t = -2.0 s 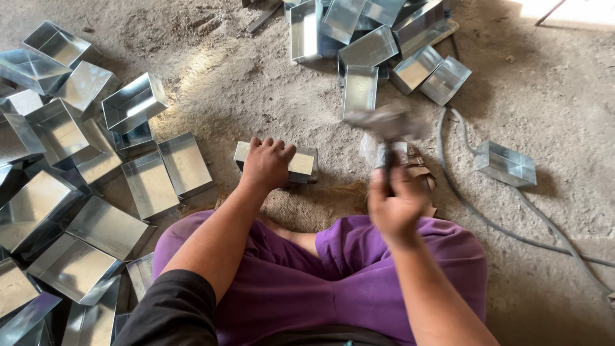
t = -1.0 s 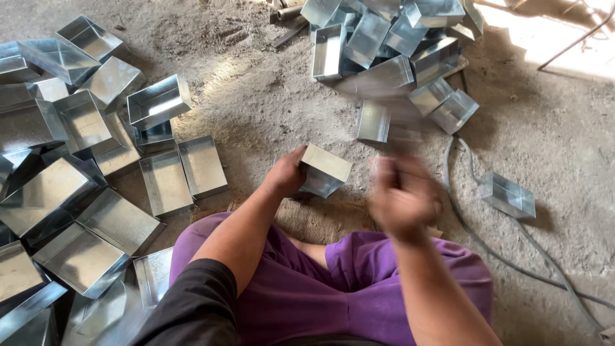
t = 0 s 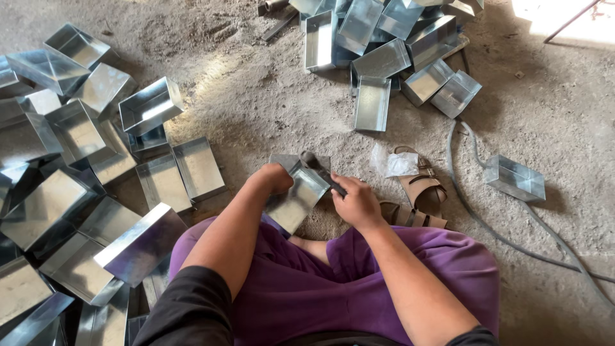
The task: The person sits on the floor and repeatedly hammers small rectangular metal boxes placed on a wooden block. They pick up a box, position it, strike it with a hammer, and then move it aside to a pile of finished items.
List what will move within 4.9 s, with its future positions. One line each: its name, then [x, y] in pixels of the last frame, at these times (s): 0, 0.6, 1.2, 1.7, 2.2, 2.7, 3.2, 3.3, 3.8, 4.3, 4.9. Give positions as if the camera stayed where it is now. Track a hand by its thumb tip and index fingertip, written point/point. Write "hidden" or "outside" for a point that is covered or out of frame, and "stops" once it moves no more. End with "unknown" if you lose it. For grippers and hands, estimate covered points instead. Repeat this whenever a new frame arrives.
ball-peen hammer: [322, 173] [469, 146] [349, 163] [348, 161] [354, 166] [354, 162] [474, 183] [388, 167] [338, 171] [365, 173] [373, 168]
rectangular sheet-metal box: [296, 199] [290, 171] [283, 163] [280, 167] [278, 162] [275, 160] [272, 182] [272, 182] [273, 183] [279, 167] [279, 174]
left hand: [281, 189]/[281, 185] [293, 156]/[299, 151] [289, 156]/[294, 153] [283, 158]/[286, 156] [288, 195]/[283, 137] [285, 193]/[278, 135] [279, 173]/[255, 154] [279, 172]/[257, 153] [285, 174]/[265, 147] [300, 192]/[285, 142] [263, 194]/[264, 140]
right hand: [331, 189]/[331, 175] [444, 182]/[475, 167] [356, 184]/[360, 166] [354, 183]/[359, 166] [356, 187]/[358, 173] [358, 184]/[365, 163] [410, 194]/[416, 183] [370, 186]/[370, 182] [341, 187]/[346, 176] [357, 178]/[355, 176] [366, 175]/[363, 180]

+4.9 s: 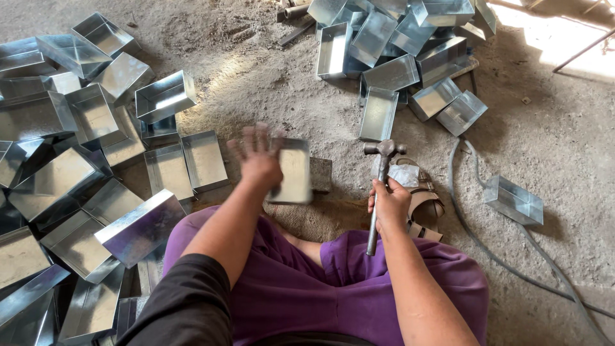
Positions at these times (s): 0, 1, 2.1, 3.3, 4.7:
ball-peen hammer: [382, 173] [351, 166] [458, 143] [369, 164] [340, 185]
rectangular sheet-metal box: [289, 171] [286, 162] [324, 171] [289, 168] [289, 164]
left hand: [272, 188]/[278, 137] [292, 158]/[299, 152] [308, 161]/[307, 152] [292, 160]/[300, 154] [286, 193]/[292, 140]
right hand: [375, 179]/[372, 184] [353, 180]/[355, 172] [433, 177]/[434, 156] [364, 183]/[366, 179] [346, 199]/[347, 190]

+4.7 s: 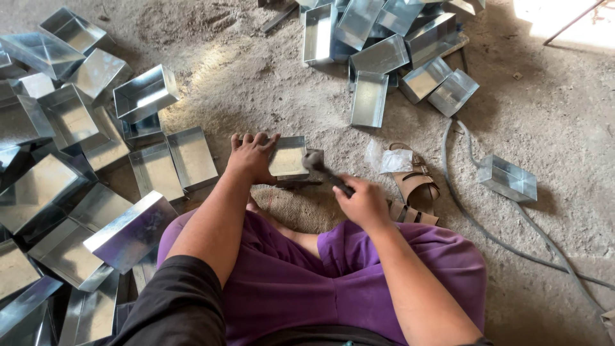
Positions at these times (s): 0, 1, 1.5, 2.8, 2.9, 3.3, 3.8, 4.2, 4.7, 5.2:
ball-peen hammer: [329, 175] [332, 170] [364, 159] [328, 167] [328, 173] [335, 152] [369, 155] [360, 155] [328, 168] [327, 156]
rectangular sheet-metal box: [276, 158] [275, 157] [264, 168] [274, 159] [274, 159] [277, 167] [297, 165] [285, 155] [277, 154] [276, 163]
left hand: [275, 187]/[278, 132] [280, 186]/[276, 130] [268, 164]/[247, 150] [286, 186]/[278, 133] [285, 188]/[279, 134] [282, 196]/[289, 144] [300, 182]/[300, 142] [301, 178]/[272, 128] [288, 181]/[275, 129] [274, 190]/[278, 137]
right hand: [336, 189]/[337, 179] [338, 185]/[342, 174] [337, 177]/[344, 163] [334, 182]/[336, 173] [332, 184]/[336, 174] [336, 168]/[340, 161] [364, 167]/[369, 163] [354, 168]/[358, 163] [335, 180]/[339, 169] [331, 169]/[336, 162]

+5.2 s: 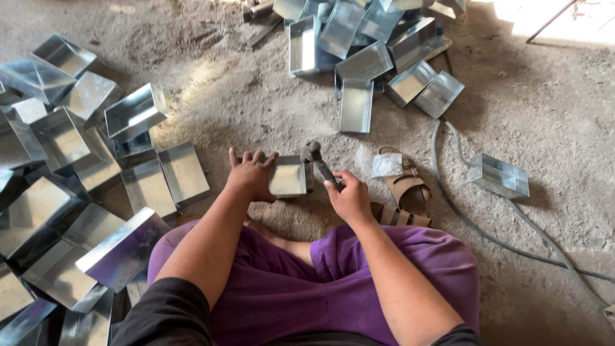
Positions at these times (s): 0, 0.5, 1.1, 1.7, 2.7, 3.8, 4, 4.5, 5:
ball-peen hammer: [323, 168] [335, 193] [335, 211] [348, 204] [372, 151] [325, 171] [324, 172] [333, 168] [359, 156]
rectangular sheet-metal box: [274, 177] [299, 203] [307, 125] [319, 17] stops
rectangular sheet-metal box: [123, 248] [123, 248] [123, 248] [158, 233] [273, 162] [273, 159] [273, 161] [278, 172] [275, 157]
left hand: [272, 204]/[275, 152] [290, 214]/[312, 165] [219, 159]/[197, 129] [171, 228]/[142, 220] [282, 190]/[271, 135] [278, 188]/[271, 136] [277, 188]/[272, 136] [285, 196]/[273, 148] [279, 155]/[288, 148]
right hand: [327, 181]/[332, 174] [332, 206]/[335, 199] [343, 223]/[345, 218] [348, 214]/[355, 218] [364, 172]/[371, 158] [335, 189]/[333, 175] [335, 189]/[334, 172] [341, 187]/[344, 174] [354, 171]/[359, 164]

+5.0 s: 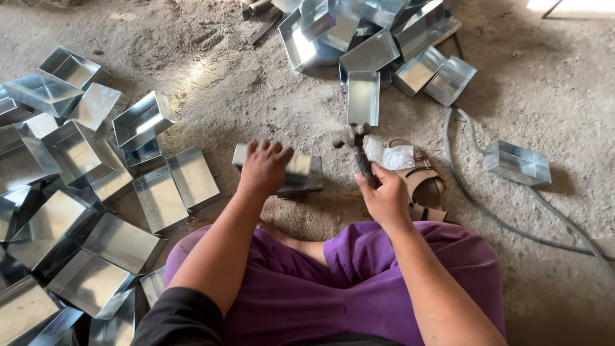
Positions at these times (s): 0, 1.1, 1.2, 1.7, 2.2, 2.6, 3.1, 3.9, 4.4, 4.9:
ball-peen hammer: [361, 159] [475, 134] [368, 131] [373, 139] [340, 161] [350, 159] [341, 169] [342, 167] [343, 166] [348, 165]
rectangular sheet-metal box: [274, 165] [301, 169] [300, 168] [272, 166] [271, 173] [275, 171] [272, 182] [272, 176] [275, 173] [270, 173]
left hand: [280, 161]/[288, 153] [286, 165]/[288, 146] [286, 166]/[289, 147] [282, 161]/[291, 151] [279, 164]/[286, 157] [293, 187]/[273, 145] [285, 200]/[268, 148] [286, 197]/[264, 146] [298, 164]/[266, 142] [257, 180]/[237, 139]
right hand: [357, 175]/[362, 167] [409, 162]/[417, 144] [348, 151]/[344, 148] [370, 163]/[373, 155] [341, 177]/[344, 171] [349, 178]/[353, 168] [345, 189]/[347, 177] [343, 185]/[348, 170] stops

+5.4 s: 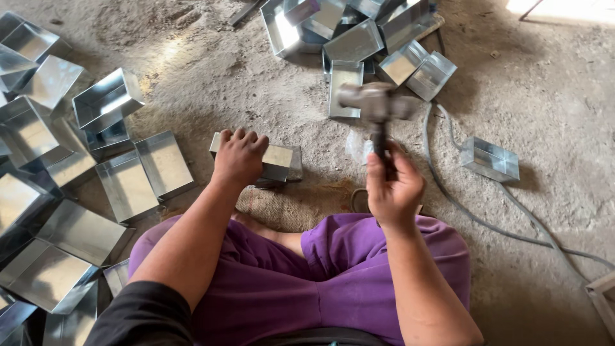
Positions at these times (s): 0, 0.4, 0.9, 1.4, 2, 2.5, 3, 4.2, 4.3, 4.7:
ball-peen hammer: [380, 130] [323, 150] [512, 148] [328, 126] [353, 146] [325, 158] [341, 156] [444, 147] [467, 158] [327, 152]
rectangular sheet-metal box: [253, 157] [255, 157] [296, 156] [295, 152] [256, 162] [251, 162] [262, 160] [250, 171] stops
left hand: [256, 152]/[261, 146] [259, 149]/[262, 143] [272, 153]/[274, 139] [270, 149]/[272, 142] [263, 158]/[269, 150] [262, 152]/[265, 147] [267, 191]/[262, 134] [254, 170]/[232, 144] stops
right hand: [368, 162]/[369, 148] [326, 167]/[326, 160] [461, 161]/[438, 147] [329, 152]/[329, 139] [349, 169]/[351, 159] [326, 176]/[331, 167] [340, 177]/[345, 167] [410, 182]/[408, 172] [422, 187]/[425, 170] [329, 173]/[331, 162]

